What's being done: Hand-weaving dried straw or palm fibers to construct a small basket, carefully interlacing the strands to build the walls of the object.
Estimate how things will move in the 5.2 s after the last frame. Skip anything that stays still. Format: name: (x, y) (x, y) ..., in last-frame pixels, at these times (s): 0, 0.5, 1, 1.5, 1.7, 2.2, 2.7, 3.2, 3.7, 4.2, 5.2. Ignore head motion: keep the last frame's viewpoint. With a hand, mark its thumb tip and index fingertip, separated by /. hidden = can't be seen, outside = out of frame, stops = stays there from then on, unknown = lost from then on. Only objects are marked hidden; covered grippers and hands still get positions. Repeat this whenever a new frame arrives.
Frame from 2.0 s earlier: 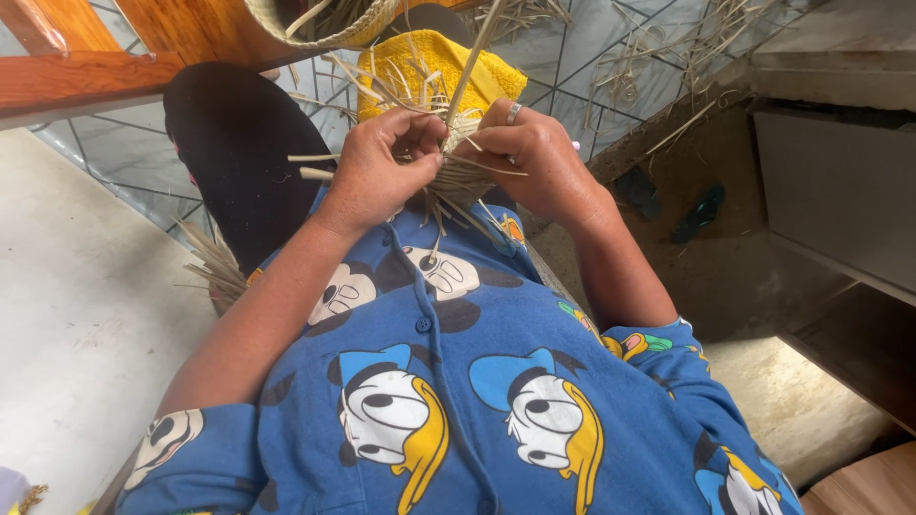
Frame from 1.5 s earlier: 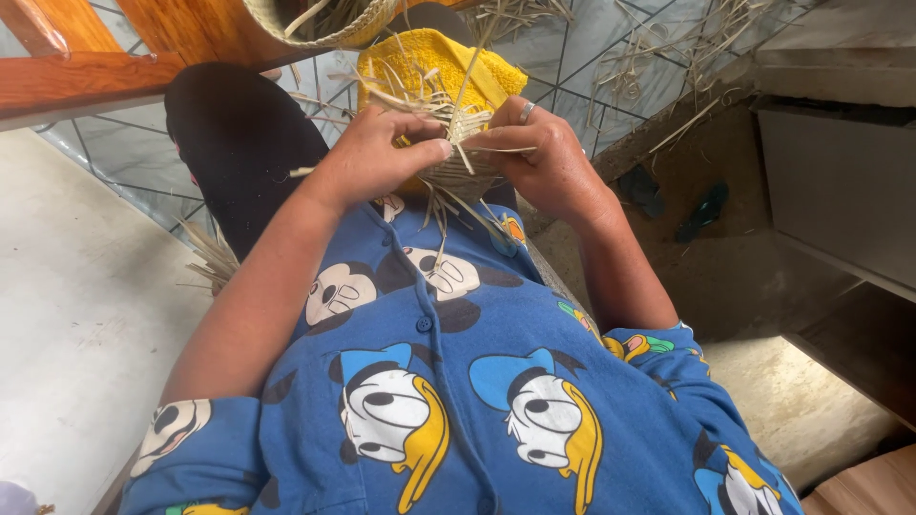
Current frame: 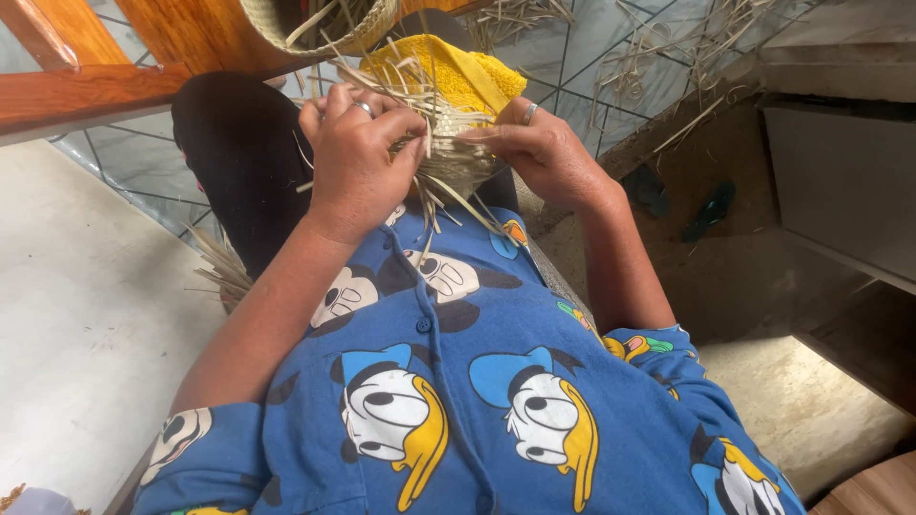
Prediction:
small unfinished woven straw basket: (455, 147) (452, 136) (452, 133) (448, 133) (446, 134) (446, 134) (436, 134) stops
left hand: (423, 138)/(422, 135) (419, 134)/(423, 141) (417, 144)/(418, 152) (429, 151)/(431, 143) (421, 155)/(420, 161) (425, 150)/(422, 155) (402, 132)/(397, 138) (418, 145)/(419, 144) (393, 127)/(393, 132) (421, 146)/(420, 137) (421, 148)/(401, 149)
right hand: (492, 143)/(464, 139) (464, 130)/(471, 131) (451, 140)/(461, 116) (456, 128)/(459, 121) (451, 130)/(454, 128) (451, 128)/(451, 126) (445, 136)/(446, 133) (452, 130)/(458, 132) (458, 131)/(460, 130) (461, 126)/(462, 128) (449, 138)/(452, 135)

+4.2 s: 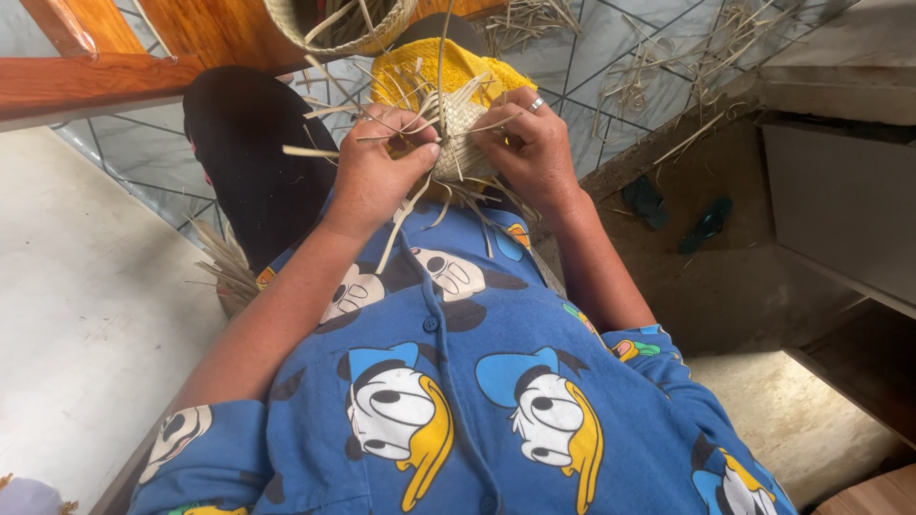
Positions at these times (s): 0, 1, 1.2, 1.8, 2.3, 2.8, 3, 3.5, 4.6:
left hand: (434, 148)/(434, 139) (434, 150)/(415, 150) (436, 152)/(417, 148) (419, 156)/(413, 129) (435, 155)/(430, 164) (440, 146)/(443, 142) (448, 138)/(447, 138) (453, 144)/(446, 137) (447, 130)/(450, 145)
right hand: (475, 131)/(476, 132) (463, 141)/(466, 139) (471, 134)/(473, 136) (493, 110)/(496, 115) (465, 143)/(468, 139) (493, 144)/(498, 145) (469, 127)/(483, 137) (477, 132)/(482, 135) (501, 119)/(502, 114)

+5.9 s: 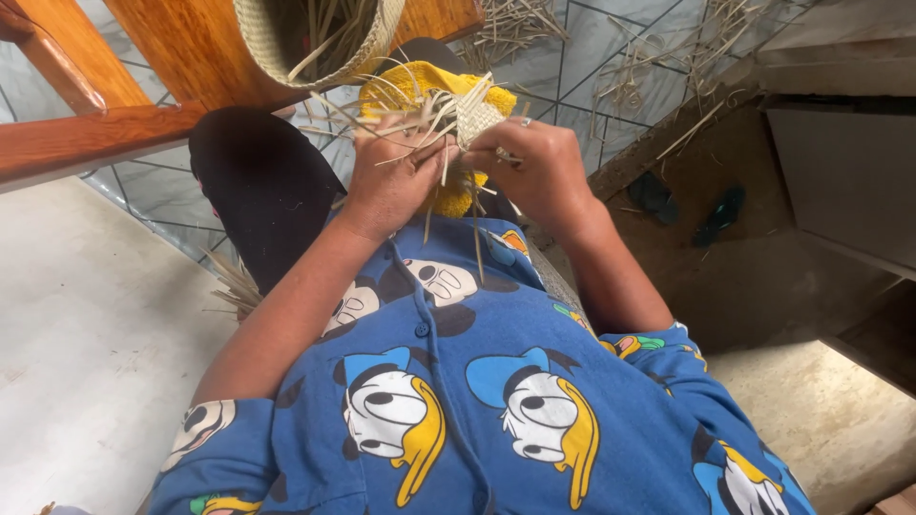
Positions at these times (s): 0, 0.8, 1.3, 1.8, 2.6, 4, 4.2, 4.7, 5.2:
small unfinished woven straw basket: (465, 129) (469, 124) (468, 129) (466, 128) (471, 134) (476, 155) (471, 160) (459, 176) (462, 177)
left hand: (453, 147)/(452, 151) (445, 137)/(443, 152) (453, 143)/(453, 156) (413, 113)/(445, 153) (456, 161)/(450, 151) (464, 152)/(460, 145) (467, 153)/(465, 149) (445, 192)/(431, 191) (435, 193)/(463, 166)
right hand: (463, 155)/(470, 146) (439, 190)/(440, 193) (432, 208)/(436, 217) (444, 203)/(450, 212) (432, 223)/(440, 209) (476, 138)/(488, 98) (484, 142)/(494, 104) (476, 179)/(482, 149) (472, 166)/(478, 150)

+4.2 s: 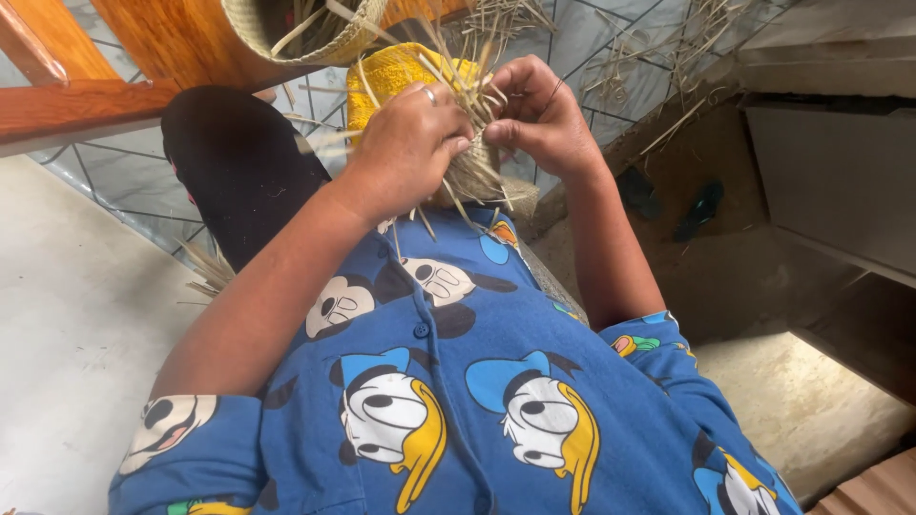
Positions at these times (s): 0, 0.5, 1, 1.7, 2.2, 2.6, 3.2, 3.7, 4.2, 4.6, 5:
small unfinished woven straw basket: (474, 150) (461, 167) (463, 167) (444, 167) (474, 174) (476, 181) (479, 145) (486, 141) (506, 103) (492, 139) (478, 138)
small knife with lilac handle: hidden hidden hidden hidden (550, 182) (546, 181) hidden hidden hidden hidden (577, 147)
left hand: (469, 142)/(467, 139) (447, 182)/(433, 181) (436, 183)/(465, 156) (421, 171)/(397, 190) (456, 213)/(452, 222) (444, 208)/(456, 189) (461, 130)/(466, 117) (473, 138)/(479, 137) (471, 119)/(490, 123) (475, 157)/(474, 155) (464, 184)/(468, 178)
right hand: (489, 132)/(499, 92) (478, 170)/(485, 139) (474, 157)/(481, 140) (467, 166)/(482, 155) (499, 215)/(499, 226) (492, 229)/(489, 236) (498, 145)/(518, 141) (495, 132)/(515, 132) (514, 181)/(515, 175) (511, 167)/(497, 158) (500, 189)/(500, 195)

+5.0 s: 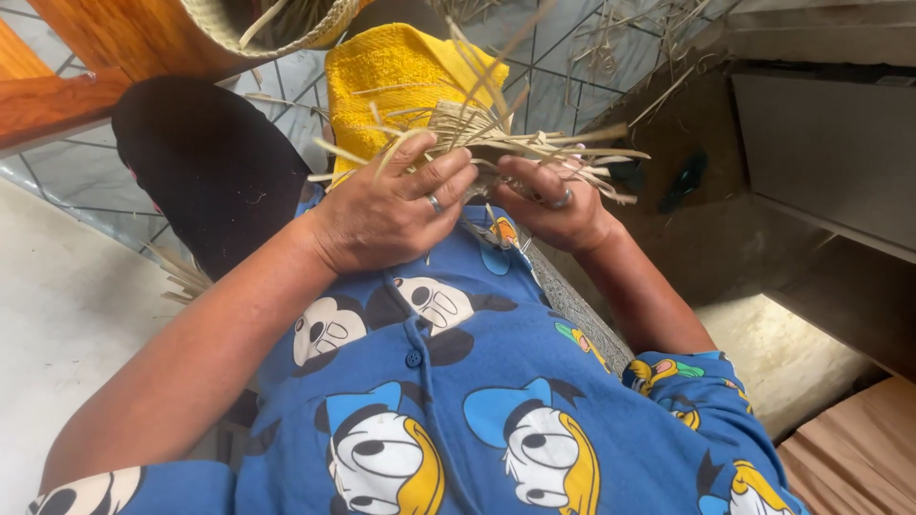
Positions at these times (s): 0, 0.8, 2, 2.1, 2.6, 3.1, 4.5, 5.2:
small unfinished woven straw basket: (471, 143) (486, 129) (458, 136) (451, 146) (439, 175) (432, 178) (448, 177) (453, 181)
left hand: (460, 199)/(463, 190) (467, 166)/(483, 148) (441, 129)/(439, 95) (437, 144)/(435, 118) (417, 164)/(430, 137) (439, 159)/(400, 137) (442, 186)/(415, 190) (447, 152)/(450, 128)
right hand: (495, 194)/(495, 201) (503, 173)/(509, 165) (476, 89)/(480, 87) (470, 99)/(474, 97) (455, 150)/(448, 125) (441, 159)/(436, 120) (452, 158)/(466, 167) (460, 153)/(464, 147)

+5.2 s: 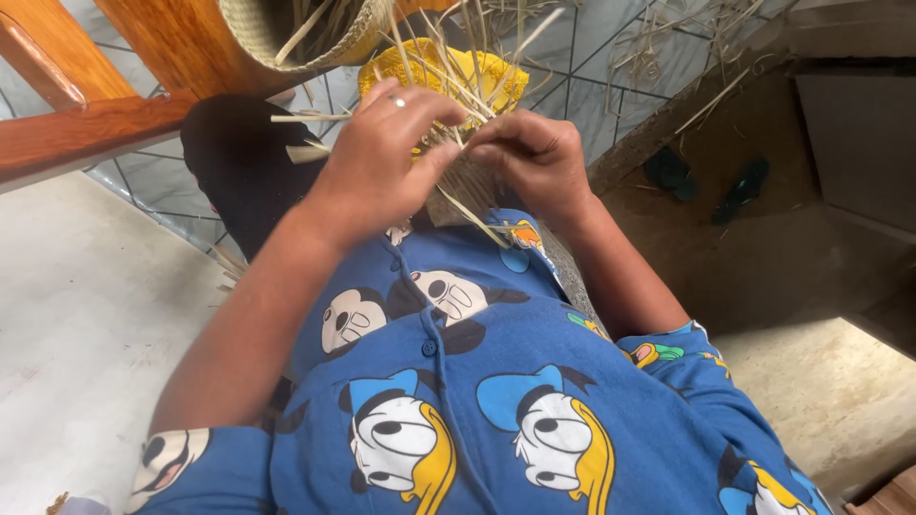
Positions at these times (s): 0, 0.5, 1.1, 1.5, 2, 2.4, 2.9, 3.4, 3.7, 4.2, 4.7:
small unfinished woven straw basket: (462, 179) (454, 192) (454, 192) (462, 173) (460, 172) (462, 167) (488, 185) (483, 185) (477, 192) (478, 195) (491, 188)
small knife with lilac handle: hidden hidden hidden (645, 164) (611, 132) hidden hidden hidden hidden hidden hidden
left hand: (455, 150)/(457, 126) (458, 183)/(461, 173) (460, 181)/(457, 181) (465, 141)/(462, 156) (471, 133)/(458, 149) (462, 148)/(451, 165) (479, 177)/(481, 173) (473, 156)/(472, 154) (459, 156)/(461, 161) (458, 169)/(454, 177) (466, 179)/(463, 167)
right hand: (471, 152)/(475, 146) (476, 148)/(478, 146) (503, 268)/(504, 248) (511, 146)/(507, 143) (479, 150)/(490, 144) unknown

